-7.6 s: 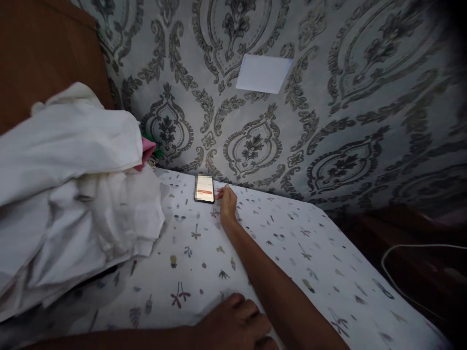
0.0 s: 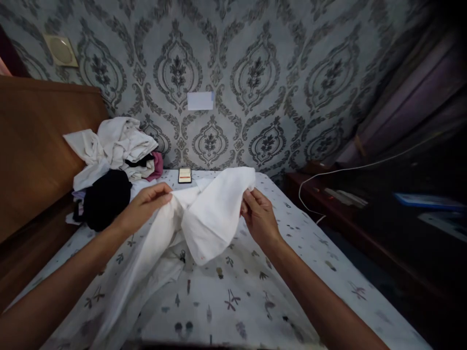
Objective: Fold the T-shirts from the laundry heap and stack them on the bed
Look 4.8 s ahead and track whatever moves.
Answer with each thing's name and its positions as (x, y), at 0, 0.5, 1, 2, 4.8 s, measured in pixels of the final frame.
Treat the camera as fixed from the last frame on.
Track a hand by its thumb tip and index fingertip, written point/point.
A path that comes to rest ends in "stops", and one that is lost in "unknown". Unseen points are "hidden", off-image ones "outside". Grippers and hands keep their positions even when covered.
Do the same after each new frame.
white FILA T-shirt: (191, 228) (174, 267) (179, 258) (276, 262) (226, 241)
left hand: (176, 195)/(171, 200) (188, 182)/(179, 188) (175, 234)/(172, 215) (113, 167)/(111, 155) (226, 187)/(227, 180)
right hand: (243, 189)/(239, 195) (217, 228)/(216, 195) (247, 224)/(235, 211) (357, 199)/(347, 195) (334, 251)/(325, 251)

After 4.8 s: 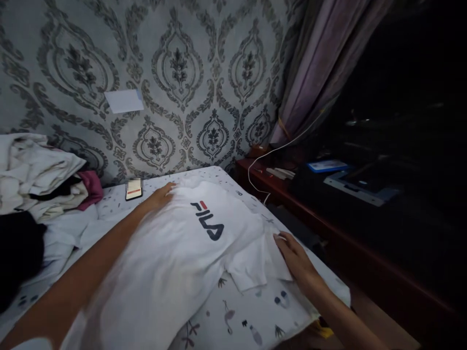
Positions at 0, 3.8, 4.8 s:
white FILA T-shirt: (179, 258) (175, 238) (166, 261)
left hand: (173, 195)/(175, 185) (151, 216)/(155, 215) (149, 218)/(152, 216)

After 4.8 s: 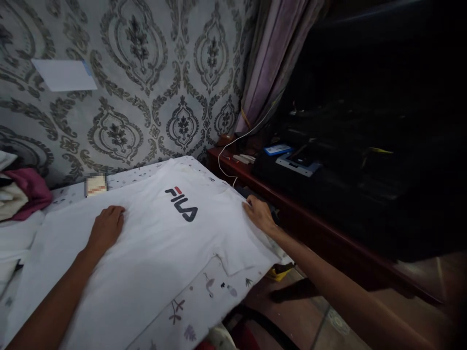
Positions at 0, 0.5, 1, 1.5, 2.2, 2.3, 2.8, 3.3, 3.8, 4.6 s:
white FILA T-shirt: (146, 253) (145, 253) (145, 251) (155, 241) (154, 240) (156, 239) (162, 242) (149, 254) (133, 251) (133, 250)
left hand: (121, 214)/(124, 212) (120, 215)/(125, 212) (120, 215)/(125, 212) (122, 215)/(127, 212) (122, 215)/(127, 211) (122, 215)/(127, 210) (123, 217)/(127, 210) (63, 222)/(65, 215) (128, 330)/(144, 293) (161, 298)/(170, 262)
right hand: (243, 204)/(243, 206) (230, 200)/(227, 200) (224, 189)/(219, 185) (209, 174)/(208, 175) (192, 173)/(192, 169) (184, 177)/(183, 172) (188, 179)/(189, 173) (212, 223)/(209, 212) (250, 245)/(251, 231) (225, 234)/(220, 223)

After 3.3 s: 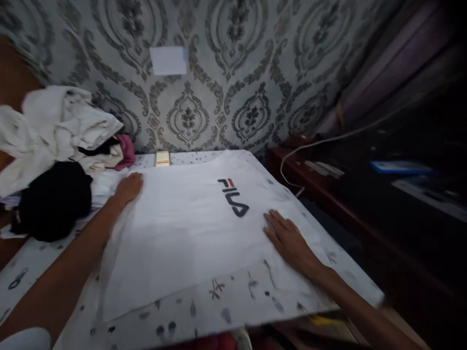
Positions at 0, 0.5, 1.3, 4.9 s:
white FILA T-shirt: (193, 228) (188, 220) (189, 219) (193, 231)
left hand: (141, 178)/(141, 174) (177, 280)/(192, 259) (206, 271)/(218, 244) (152, 195)/(151, 185)
right hand: (264, 226)/(262, 212) (312, 269)/(317, 254) (284, 244)/(278, 229) (240, 172)/(244, 167)

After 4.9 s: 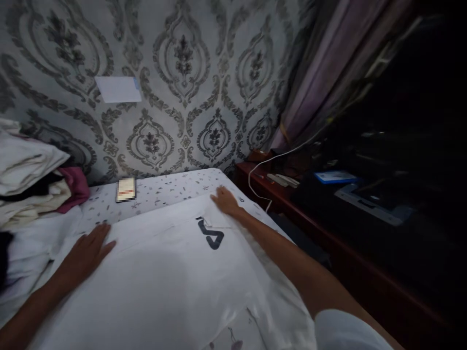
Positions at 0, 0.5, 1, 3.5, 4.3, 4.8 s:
white FILA T-shirt: (164, 277) (175, 275) (157, 291) (155, 254) (180, 238) (171, 241)
left hand: (109, 240)/(110, 225) (135, 235)/(132, 219) (90, 244)/(91, 229) (155, 241)/(153, 242) (215, 203)/(214, 205) (216, 201)/(215, 204)
right hand: (211, 196)/(216, 189) (211, 197)/(213, 189) (213, 203)/(211, 197) (273, 227)/(268, 226) stops

